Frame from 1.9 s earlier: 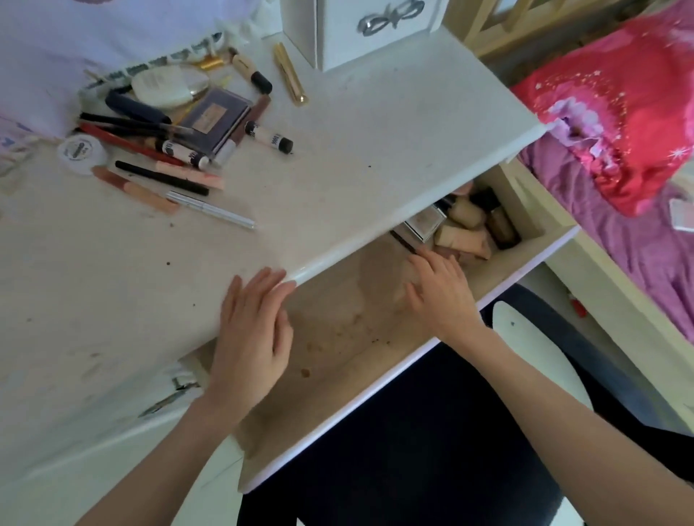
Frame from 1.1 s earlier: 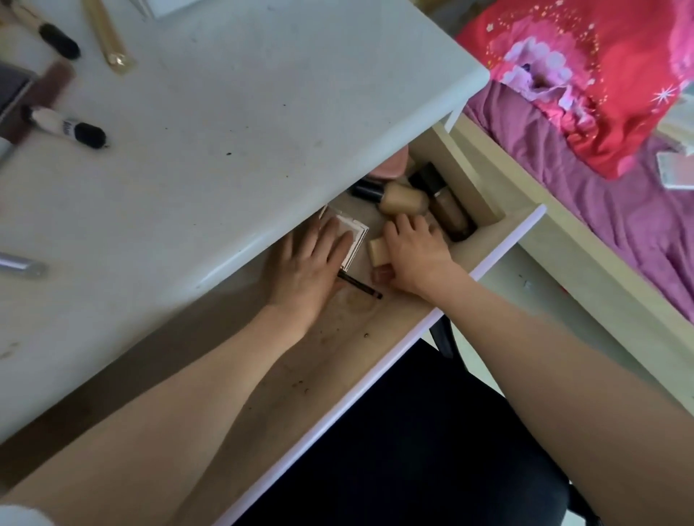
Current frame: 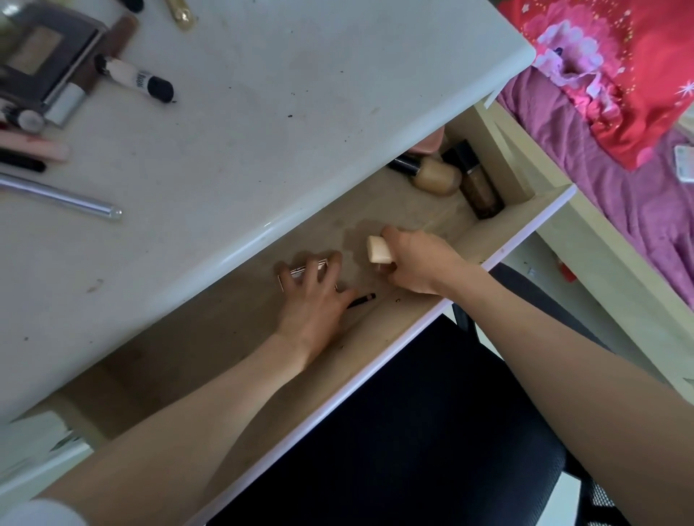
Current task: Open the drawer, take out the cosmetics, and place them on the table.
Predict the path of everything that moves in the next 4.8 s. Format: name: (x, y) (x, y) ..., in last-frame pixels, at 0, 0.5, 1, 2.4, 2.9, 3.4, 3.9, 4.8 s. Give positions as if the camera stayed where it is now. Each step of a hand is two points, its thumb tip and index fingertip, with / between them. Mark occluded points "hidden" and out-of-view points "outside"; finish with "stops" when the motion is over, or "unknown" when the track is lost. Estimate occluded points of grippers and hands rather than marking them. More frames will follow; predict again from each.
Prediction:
square silver compact: (305, 278) (282, 293) (290, 294) outside outside stops
thin black makeup pencil: (358, 300) (343, 310) (337, 308) outside outside stops
peach cosmetic tube: (383, 251) (359, 266) (364, 254) (54, 57) (74, 57) stops
left hand: (333, 308)/(343, 288) (308, 315)/(322, 299) (323, 329)/(324, 305) outside (99, 162)/(105, 110) (141, 253)/(124, 181) (42, 219)/outside (36, 243)/outside
right hand: (377, 263)/(384, 241) (355, 284)/(359, 259) (354, 281)/(359, 255) (19, 1)/(34, 4) (181, 118)/(189, 117) (435, 214)/(444, 188) (181, 243)/(192, 181) (150, 215)/(171, 153)

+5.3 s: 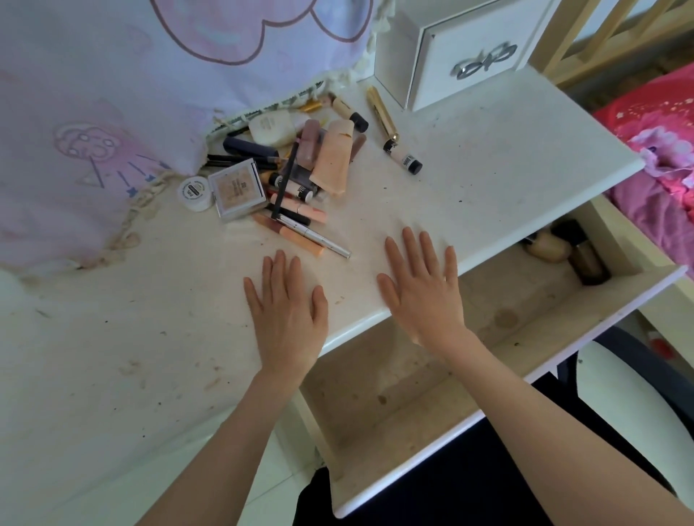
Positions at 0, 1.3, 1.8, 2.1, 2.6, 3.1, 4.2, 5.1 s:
round beige foundation bottle: (547, 245) (532, 285) (519, 317) (506, 290) (392, 158) (382, 144) stops
square dark foundation bottle: (581, 252) (554, 261) (561, 276) (561, 260) (429, 164) (409, 147) stops
rounded pink compact: (566, 224) (566, 224) (566, 224) hidden hidden hidden (542, 216) (520, 277)
left hand: (312, 288)/(292, 258) (507, 307)/(523, 273) (523, 307)/(514, 289) (527, 264)/(510, 252) (392, 127)/(389, 119) (380, 125)/(389, 90) (488, 306)/(493, 273) (477, 304)/(489, 275)
right hand: (381, 273)/(389, 233) (572, 270)/(571, 256) (560, 288)/(567, 282) (551, 265)/(550, 262) (422, 181)/(429, 159) (408, 165)/(415, 144) (544, 268)/(544, 226) (521, 271)/(528, 265)

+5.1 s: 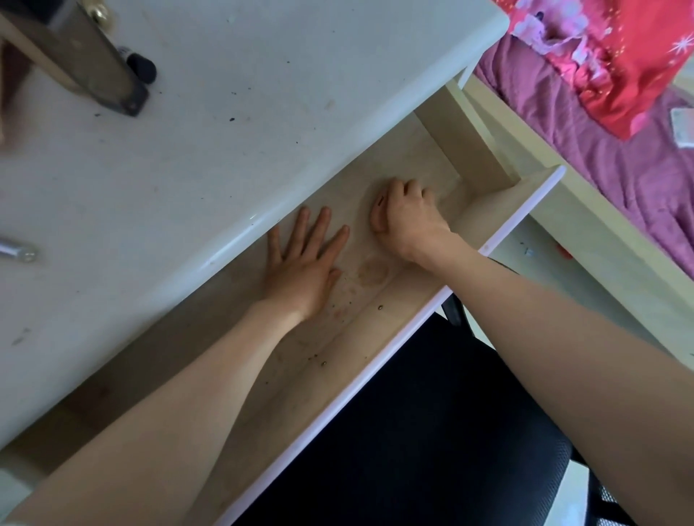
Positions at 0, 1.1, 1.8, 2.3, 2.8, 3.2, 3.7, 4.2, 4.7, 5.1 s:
wooden drawer with lilac front: (336, 298) (336, 298) (336, 298) (320, 294) (296, 288) (299, 275) (303, 279) (304, 305) (314, 312) (323, 311)
rounded pink compact: (387, 213) (82, 206) (28, 175) stops
clear eyeshadow palette: hidden hidden hidden hidden hidden (254, 266) (254, 266) (320, 292) (333, 318) (263, 368)
left hand: (335, 260)/(344, 219) outside outside (230, 464)/(235, 410) (291, 449)/(289, 431) (287, 465)/(281, 438) (311, 459)/(326, 435) (292, 315)/(298, 266) (320, 334)/(304, 294) (263, 389)/(260, 311)
right hand: (382, 206)/(394, 195) (71, 247)/(84, 157) (38, 274)/(89, 174) (366, 365)/(363, 349) (376, 383)/(364, 342) (375, 389)/(390, 342) (363, 387)/(391, 349) (369, 376)/(370, 353) (371, 376)/(373, 352) (383, 393)/(375, 361)

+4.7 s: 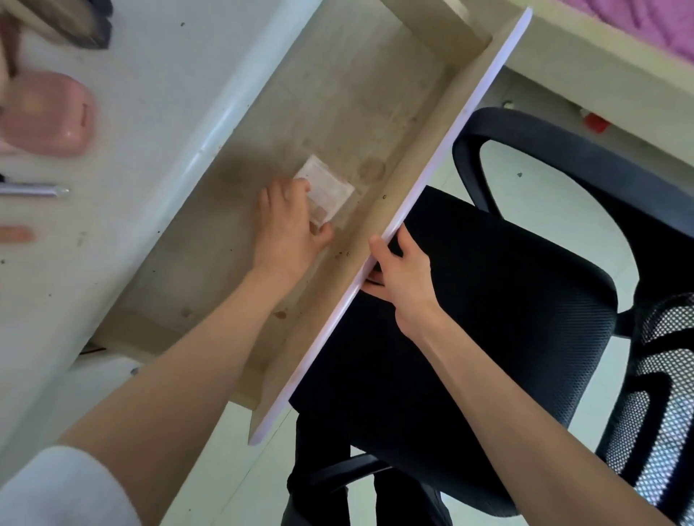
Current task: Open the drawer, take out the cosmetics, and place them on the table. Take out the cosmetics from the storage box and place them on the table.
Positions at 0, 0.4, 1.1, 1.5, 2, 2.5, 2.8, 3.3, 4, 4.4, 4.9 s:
wooden drawer with lilac front: (320, 217) (321, 215) (279, 213) (234, 140) (241, 141) (262, 152) (262, 152) hidden hidden hidden hidden
clear eyeshadow palette: (322, 191) (241, 184) (6, 219) outside outside outside outside hidden hidden hidden hidden
left hand: (324, 224)/(300, 191) (262, 233)/(245, 175) (74, 241)/(10, 201) outside (7, 275)/outside outside unknown
right hand: (371, 238)/(371, 221) (385, 251)/(375, 231) (332, 210)/(321, 213) (227, 140)/(198, 138) (193, 198)/(205, 184) (52, 230)/(92, 154) unknown

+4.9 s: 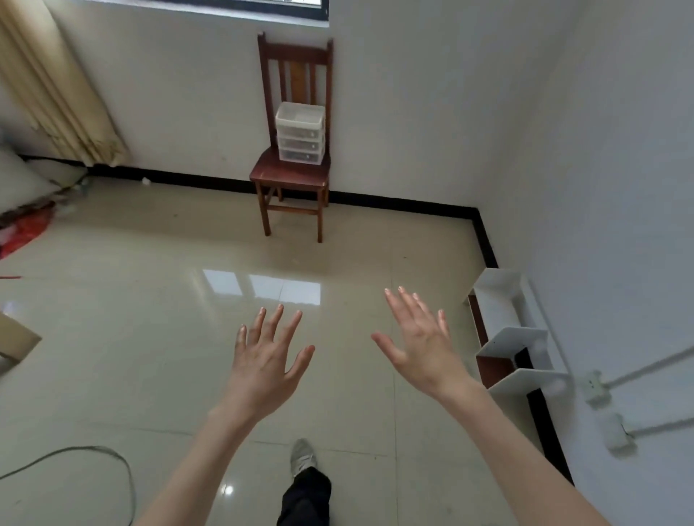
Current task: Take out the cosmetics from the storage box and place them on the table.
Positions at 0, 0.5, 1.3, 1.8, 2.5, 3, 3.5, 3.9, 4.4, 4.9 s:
clear plastic organizer drawer: (300, 156) (300, 156) (300, 156) (300, 156) (297, 144) (294, 135) (294, 134) (292, 112) stops
left hand: (307, 342)/(296, 302) (284, 194)/(276, 176) (291, 106)/(286, 98) (282, 97)/(280, 92) (288, 126)/(295, 131) (288, 129)/(297, 135) (284, 142)/(293, 151) (287, 128)/(286, 130) (299, 139)/(290, 136) (296, 136)/(284, 135)
right hand: (373, 329)/(386, 285) (316, 184)/(327, 161) (310, 98)/(314, 86) (296, 91)/(301, 85) (306, 123)/(307, 117) (306, 123)/(306, 116) (306, 124)/(307, 116) (306, 126)/(306, 128) (307, 135)/(303, 138) (302, 141)/(301, 139)

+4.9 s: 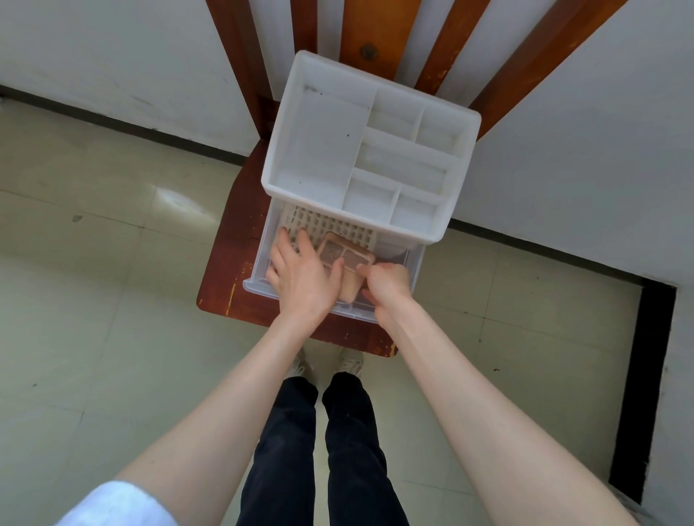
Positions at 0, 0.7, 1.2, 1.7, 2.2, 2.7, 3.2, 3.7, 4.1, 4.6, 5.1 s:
clear plastic organizer drawer: (331, 269) (331, 269) (331, 269) (339, 271) (355, 238) (332, 246) (332, 246) hidden hidden hidden hidden
peach makeup palette: (344, 267) (333, 271) (263, 283) (237, 277) (279, 197) (316, 311) outside hidden hidden hidden hidden
false eyelash box: (330, 236) (332, 235) (353, 286) (463, 287) (486, 224) (538, 357) outside hidden hidden hidden hidden
left hand: (339, 254)/(297, 225) (350, 264)/(302, 234) (240, 266)/(260, 264) (219, 284)/(239, 271) (260, 207)/(276, 192) (297, 280)/(316, 289) outside outside unknown
right hand: (358, 269)/(356, 265) (355, 256)/(351, 265) (374, 309)/(367, 301) (436, 325)/(416, 327) (450, 261)/(418, 255) (511, 390)/(503, 372) outside unknown

